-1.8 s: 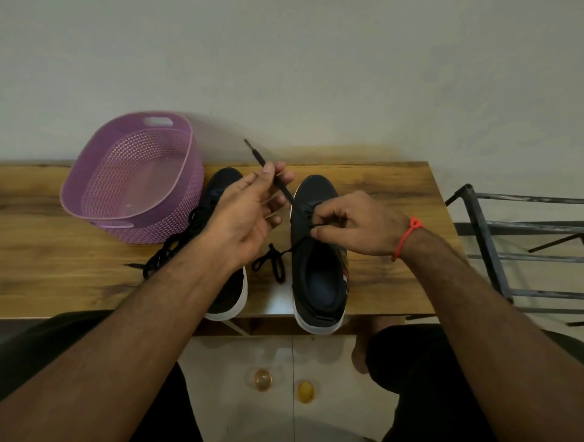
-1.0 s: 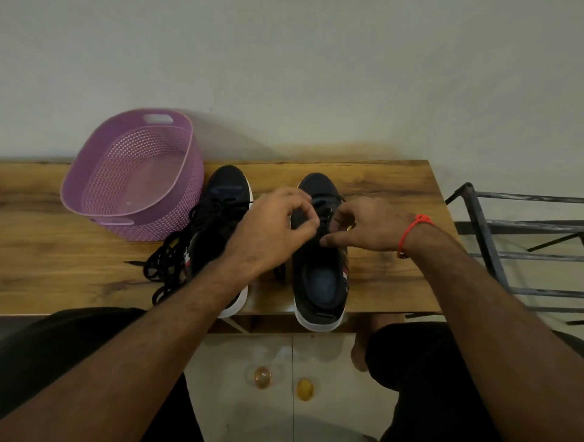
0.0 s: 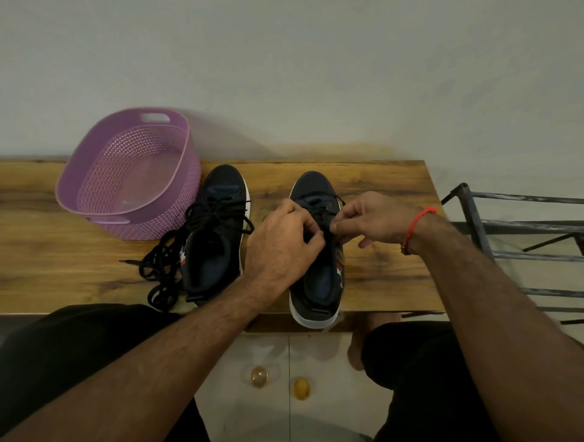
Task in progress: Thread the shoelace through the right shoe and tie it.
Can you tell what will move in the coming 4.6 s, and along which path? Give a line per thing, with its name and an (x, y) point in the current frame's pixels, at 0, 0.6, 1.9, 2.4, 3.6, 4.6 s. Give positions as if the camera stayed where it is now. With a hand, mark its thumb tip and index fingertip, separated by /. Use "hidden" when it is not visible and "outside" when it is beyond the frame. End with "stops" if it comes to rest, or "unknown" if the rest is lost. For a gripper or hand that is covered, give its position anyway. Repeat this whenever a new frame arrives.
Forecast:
black shoelace: (323, 219) (325, 219) (332, 217) (338, 227) (328, 224) (324, 226)
left hand: (325, 229)/(316, 227) (327, 231)/(320, 226) (326, 228)/(318, 201) (325, 226)/(313, 199) (323, 231)/(308, 207) (321, 229)/(305, 214)
right hand: (331, 226)/(328, 232) (333, 226)/(329, 232) (380, 215)/(386, 223) (373, 239)/(380, 241) (340, 239)/(339, 232) (333, 235)/(336, 234)

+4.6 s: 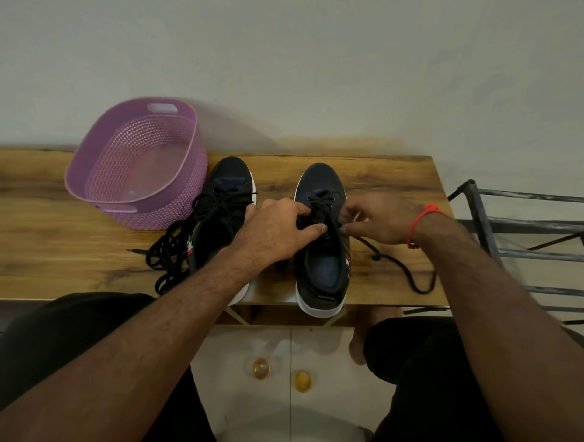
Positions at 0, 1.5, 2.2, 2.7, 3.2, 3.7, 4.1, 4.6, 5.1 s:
black shoelace: (330, 219) (325, 212) (332, 208) (402, 83) hidden hidden hidden hidden outside
black sneaker with white sole: (321, 242) (334, 254) (334, 254) (334, 254) (334, 254) (334, 254) (334, 254) (343, 271) (348, 287)
left hand: (327, 222)/(311, 206) (298, 221)/(292, 230) (304, 175)/(325, 187) unknown
right hand: (339, 228)/(341, 227) (349, 228)/(354, 227) (350, 142)/(335, 180) unknown

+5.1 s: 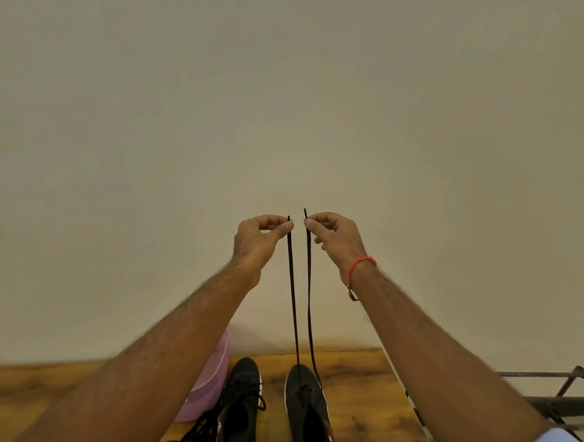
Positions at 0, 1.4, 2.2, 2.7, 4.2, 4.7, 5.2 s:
black shoelace: (308, 310) (308, 377) (305, 382) (302, 381) (301, 383) (302, 381) (305, 395)
left hand: (294, 220)/(290, 219) (284, 371)/(282, 387) (284, 367)/(285, 371) (289, 373)/(290, 379) (279, 359)/(277, 364) (231, 339)/(231, 336) (296, 406)/(298, 393)
right hand: (307, 220)/(306, 220) (300, 355)/(304, 376) (309, 363)/(301, 368) (310, 373)/(306, 374) (312, 369)/(309, 370) (335, 369)/(334, 373) (316, 399)/(311, 395)

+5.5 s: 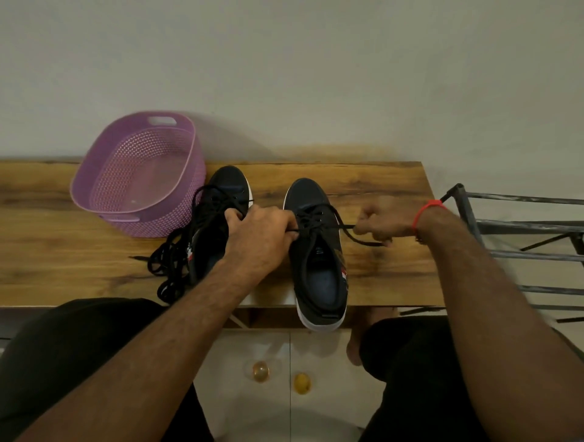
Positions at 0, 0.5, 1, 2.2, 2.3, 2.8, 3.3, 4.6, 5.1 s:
black shoelace: (318, 227) (317, 225) (314, 229) (321, 191) (319, 196) (313, 211) (313, 205) (313, 219) (316, 211)
left hand: (298, 226)/(296, 228) (303, 229)/(304, 220) (300, 230)/(295, 225) (313, 192)/(320, 173) (314, 188)/(318, 170) (313, 240)/(312, 240) (319, 215)/(319, 220) (279, 219)/(279, 215) (305, 227)/(312, 210)
right hand: (353, 229)/(362, 235) (338, 224)/(328, 210) (337, 233)/(336, 230) (302, 212)/(301, 221) (304, 214)/(299, 220) (308, 213)/(306, 211) (312, 216)/(314, 212) (347, 232)/(359, 232) (337, 211)/(337, 206)

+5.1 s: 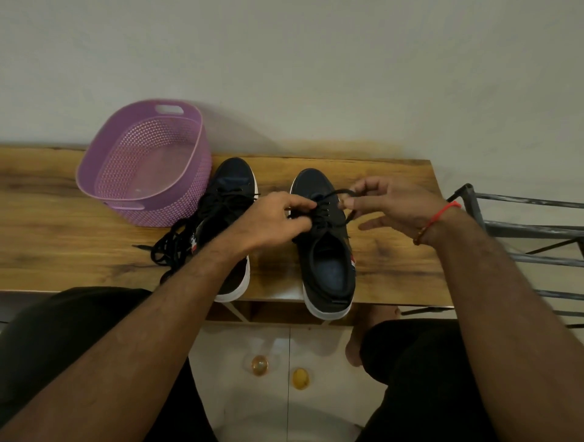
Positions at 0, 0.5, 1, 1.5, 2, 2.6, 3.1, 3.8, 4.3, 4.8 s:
black shoelace: (323, 206) (343, 212) (312, 209) (388, 218) (349, 232) (342, 231) (337, 226) (319, 218) (316, 219) (314, 215)
black sneaker with white sole: (324, 243) (324, 243) (324, 243) (324, 243) (324, 243) (324, 243) (324, 243) (314, 240) stops
left hand: (311, 221)/(319, 205) (367, 216)/(362, 225) (381, 253)/(379, 236) (386, 270)/(379, 258) (341, 204)/(345, 177) (323, 192)/(320, 187) (331, 193)/(325, 188) (314, 231)/(307, 199) (312, 218)/(305, 213) (313, 216)/(307, 211)
right hand: (344, 206)/(345, 201) (346, 167)/(331, 196) (337, 203)/(323, 187) (393, 153)/(392, 142) (366, 190)/(358, 170) (348, 187)/(339, 172) (337, 196)/(332, 197) (328, 217)/(326, 211) (324, 218)/(320, 216) (318, 216)/(315, 211)

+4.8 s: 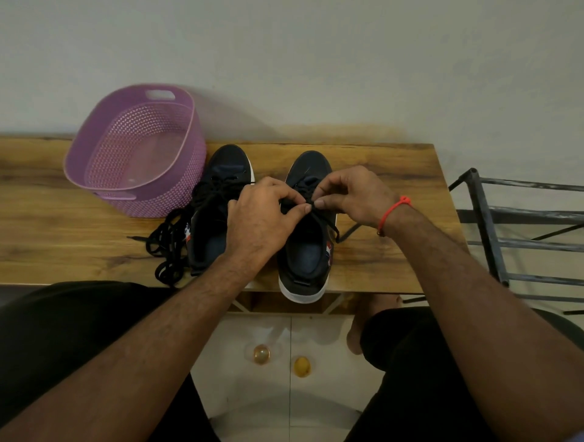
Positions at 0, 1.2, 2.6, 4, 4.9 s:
left hand: (311, 203)/(304, 198) (220, 178)/(224, 179) (304, 202)/(301, 200) (307, 204)/(301, 201) (298, 211)/(292, 206)
right hand: (316, 203)/(313, 198) (324, 191)/(322, 190) (313, 195)/(314, 197) (315, 198)/(312, 198) (341, 176)/(339, 184)

